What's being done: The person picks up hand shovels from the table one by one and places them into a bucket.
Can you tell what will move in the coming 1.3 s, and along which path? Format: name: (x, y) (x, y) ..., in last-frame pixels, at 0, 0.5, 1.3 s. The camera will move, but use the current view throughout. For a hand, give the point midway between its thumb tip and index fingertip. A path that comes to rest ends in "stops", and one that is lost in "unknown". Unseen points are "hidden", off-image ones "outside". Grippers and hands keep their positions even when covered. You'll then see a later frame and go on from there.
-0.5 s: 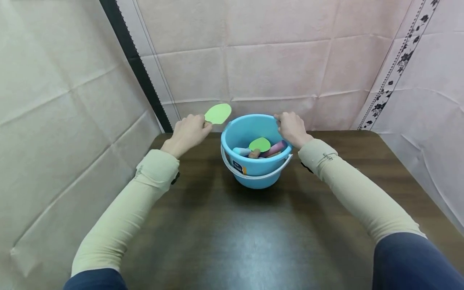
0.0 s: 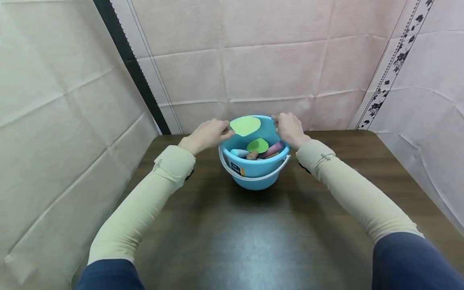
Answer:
light green hand shovel: (240, 126) (252, 134) (255, 142)
left hand: (227, 135) (241, 139) (242, 145)

